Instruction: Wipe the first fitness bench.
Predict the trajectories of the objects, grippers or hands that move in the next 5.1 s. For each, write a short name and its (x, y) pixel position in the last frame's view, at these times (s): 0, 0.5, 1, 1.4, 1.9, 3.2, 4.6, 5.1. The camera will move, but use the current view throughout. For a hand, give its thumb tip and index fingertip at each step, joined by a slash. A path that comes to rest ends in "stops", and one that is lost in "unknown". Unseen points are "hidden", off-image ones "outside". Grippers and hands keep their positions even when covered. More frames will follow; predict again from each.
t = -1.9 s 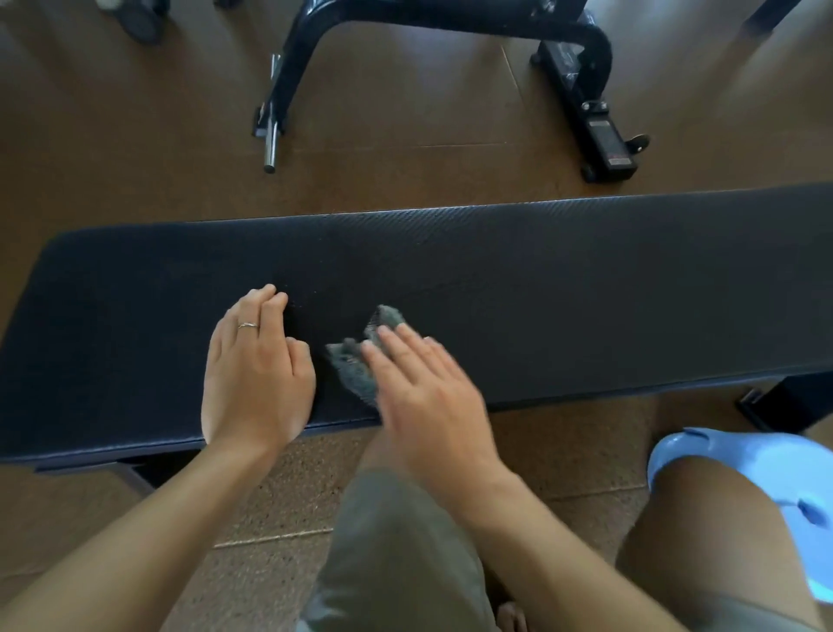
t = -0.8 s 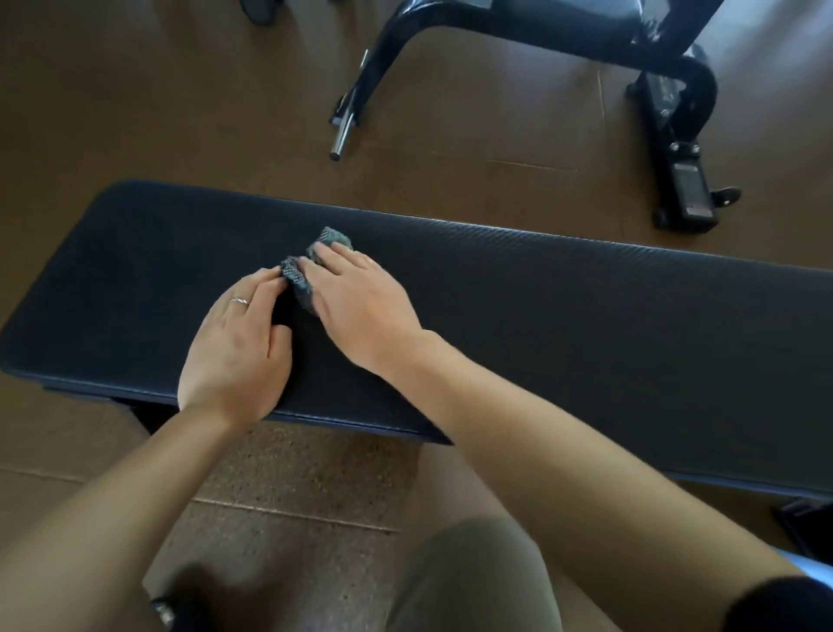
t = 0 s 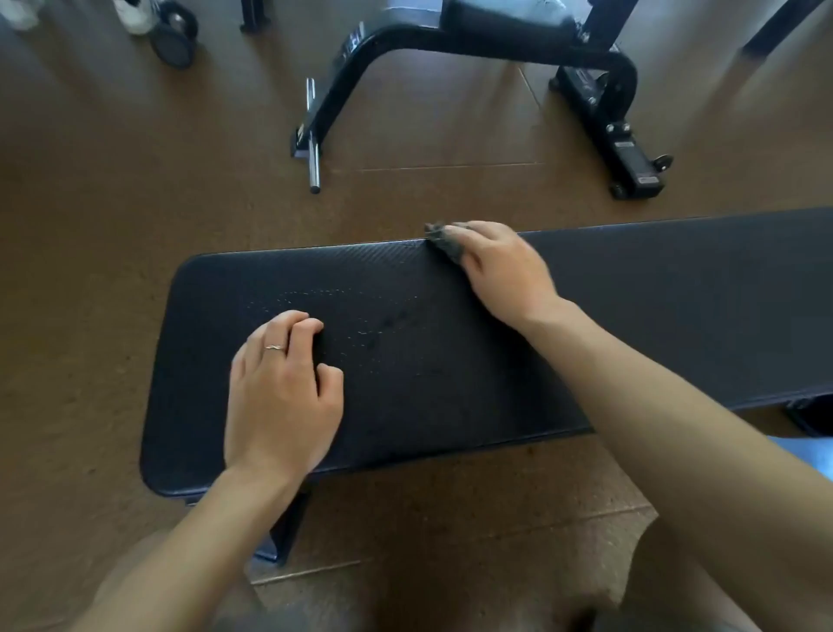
gray-green cleaning cloth: (445, 238) (382, 306) (377, 383) (519, 359) (576, 368) (412, 354) (628, 304) (569, 301)
right hand: (467, 250)/(450, 229) (407, 338)/(387, 303) (379, 425)/(376, 378) (502, 391)/(520, 355) (552, 397)/(577, 368) (421, 377)/(413, 349) (628, 322)/(632, 315) (581, 314)/(577, 303)

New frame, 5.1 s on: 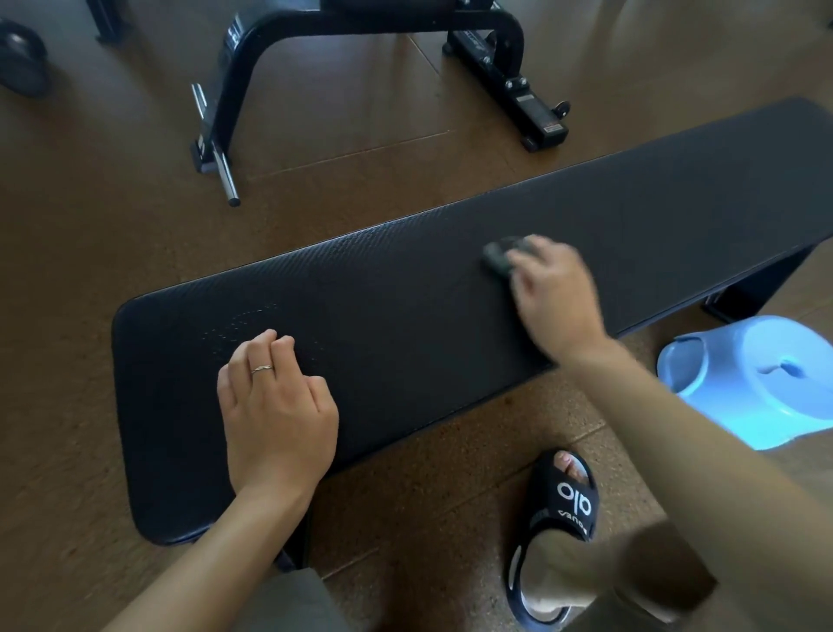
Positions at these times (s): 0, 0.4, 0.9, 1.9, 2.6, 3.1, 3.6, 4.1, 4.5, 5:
gray-green cleaning cloth: (509, 257) (335, 315) (319, 235) (338, 333) (378, 330) (377, 316) (236, 271) (146, 289) (435, 200) (116, 345)
left hand: (298, 381)/(285, 351) (295, 381)/(283, 352) (299, 377)/(282, 351) (142, 412)/(106, 374) (132, 418)/(102, 376) stops
right hand: (521, 266)/(516, 257) (355, 334)/(342, 318) (330, 245)/(327, 254) (350, 346)/(347, 339) (383, 353)/(383, 337) (385, 341)/(382, 325) (253, 279)/(251, 275) (171, 309)/(169, 306) (444, 205)/(447, 199) (158, 359)/(146, 354)

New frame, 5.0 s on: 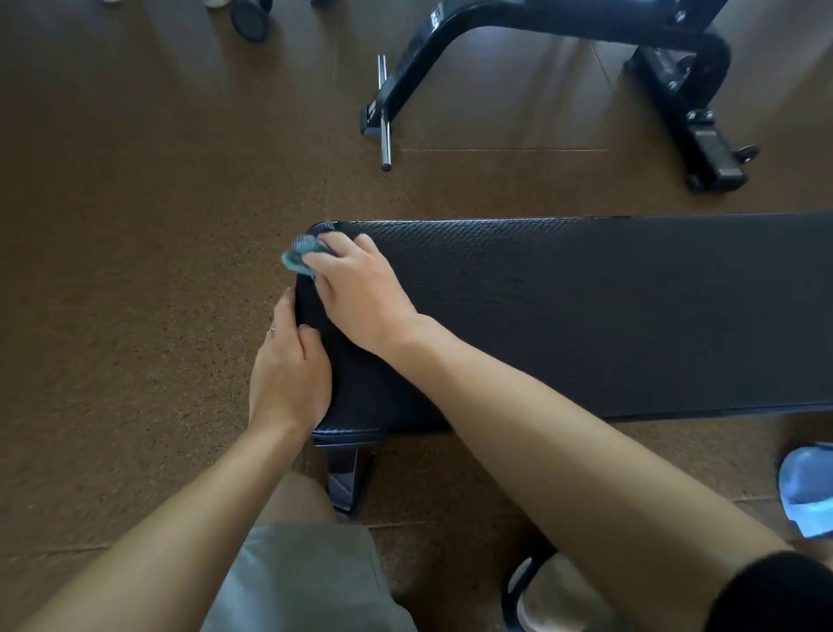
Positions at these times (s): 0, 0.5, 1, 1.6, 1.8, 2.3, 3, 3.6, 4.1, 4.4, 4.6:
gray-green cleaning cloth: (306, 254) (376, 222) (302, 403) (415, 209) (383, 216) (307, 396) (351, 327) (437, 227) (643, 285) (438, 350) (690, 323)
left hand: (302, 320)/(289, 280) (286, 312)/(305, 294) (245, 319)/(296, 317) (267, 321)/(306, 313) (260, 318)/(304, 314) (239, 326)/(300, 324) (301, 300)/(297, 276) (321, 306)/(301, 281) (332, 307)/(300, 286) (385, 292)/(366, 264) (407, 316)/(389, 287)
right hand: (332, 278)/(322, 270) (388, 248)/(380, 248) (334, 410)/(311, 407) (428, 204)/(433, 209) (397, 211)/(403, 202) (346, 415)/(320, 394) (359, 356)/(344, 339) (446, 255)/(440, 251) (641, 315)/(634, 301) (462, 377)/(444, 358) (690, 350)/(684, 330)

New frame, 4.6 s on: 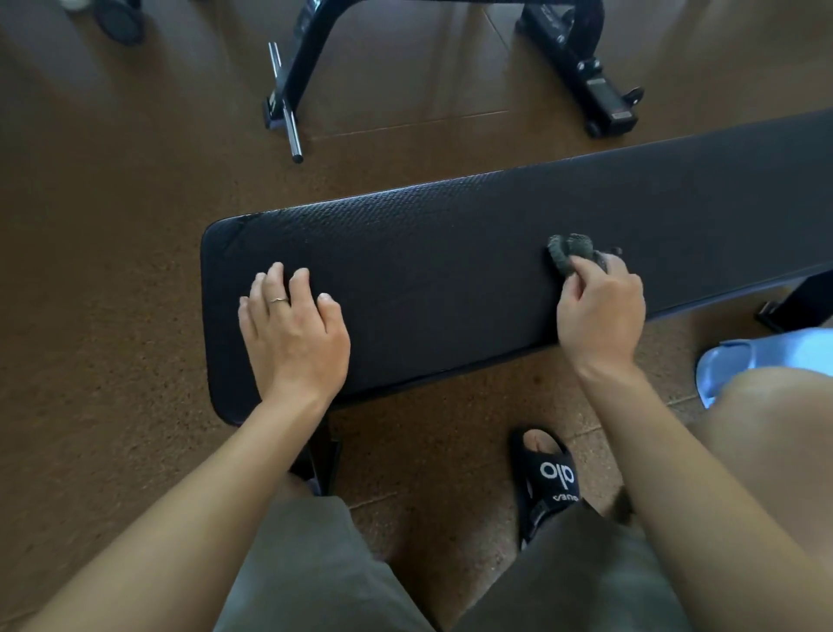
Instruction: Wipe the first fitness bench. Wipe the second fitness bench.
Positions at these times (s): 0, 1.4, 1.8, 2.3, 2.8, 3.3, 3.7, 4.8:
gray-green cleaning cloth: (575, 254) outside hidden hidden hidden hidden hidden outside
left hand: (317, 296)/(298, 273) outside unknown
right hand: (578, 278)/(574, 262) outside unknown

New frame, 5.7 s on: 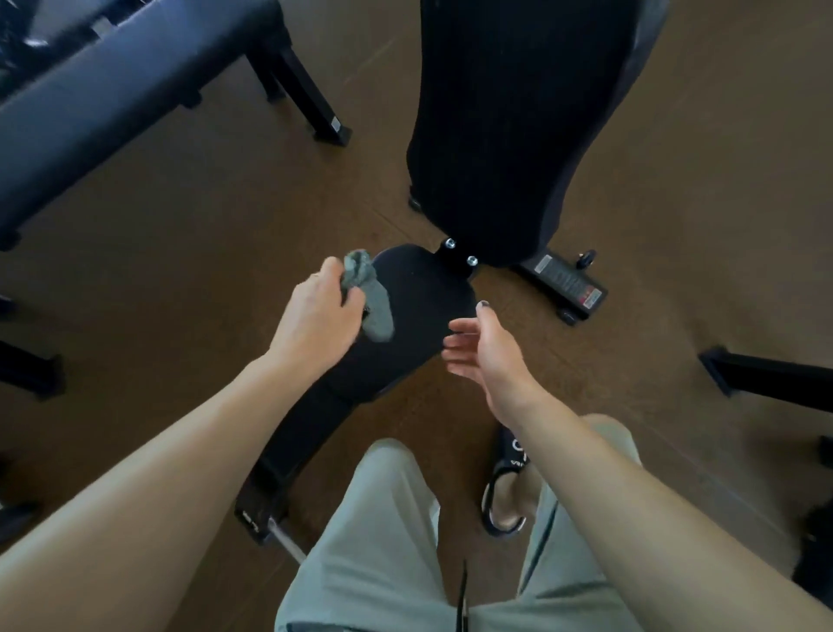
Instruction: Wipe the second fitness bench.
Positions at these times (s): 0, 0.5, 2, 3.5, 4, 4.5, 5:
gray-green cleaning cloth: (368, 295) (401, 314) (419, 298) (375, 293) (365, 310) (346, 369) (398, 349)
left hand: (355, 285)/(349, 294) (406, 320)/(401, 300) (428, 315)/(437, 285) (372, 300)/(366, 274) (367, 319)/(360, 290) (348, 392)/(345, 361) (395, 375)/(402, 344)
right hand: (479, 307)/(446, 331) (463, 317)/(479, 314) (470, 300)/(468, 303) (470, 299)/(470, 301) (470, 300)/(470, 304) (469, 301)/(470, 302) (474, 298)/(477, 296)

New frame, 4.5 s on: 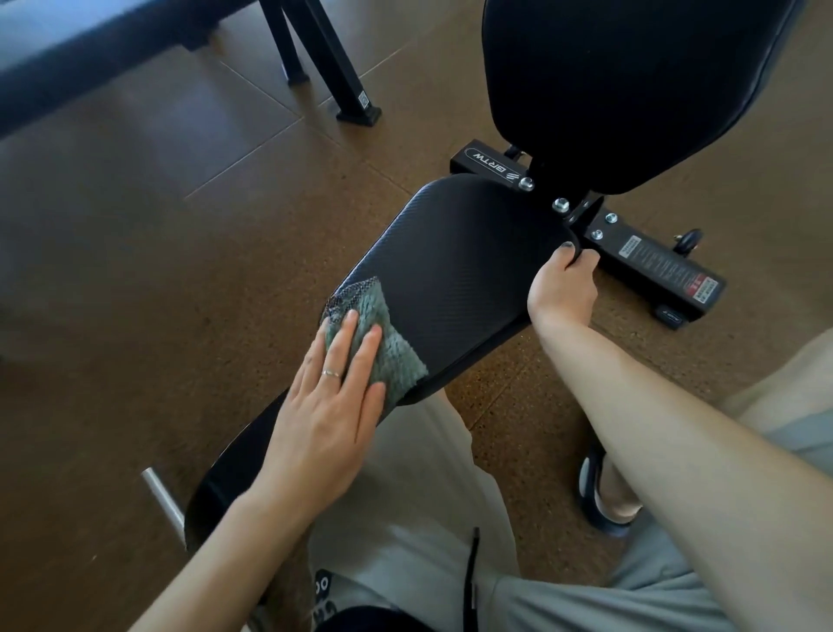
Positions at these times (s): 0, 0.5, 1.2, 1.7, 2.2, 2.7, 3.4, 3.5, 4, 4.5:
gray-green cleaning cloth: (372, 343) (459, 318) (559, 256) (565, 234) (575, 239) (524, 199) (387, 250) (374, 270) (358, 288) (484, 301)
left hand: (375, 382)/(370, 331) (453, 365)/(467, 307) (550, 296)/(571, 236) (570, 282)/(585, 218) (569, 279)/(592, 248) (524, 182)/(511, 192) (381, 234)/(374, 260) (366, 257)/(359, 279) (349, 275)/(345, 291) (481, 347)/(488, 309)
right hand: (573, 246)/(568, 258) (580, 243)/(576, 252) (626, 266)/(571, 259) (623, 252)/(561, 251) (629, 239)/(570, 241) (597, 241)/(561, 244) (598, 237)/(556, 256) (599, 239)/(558, 253) (588, 259)/(581, 269) (612, 267)/(591, 290)

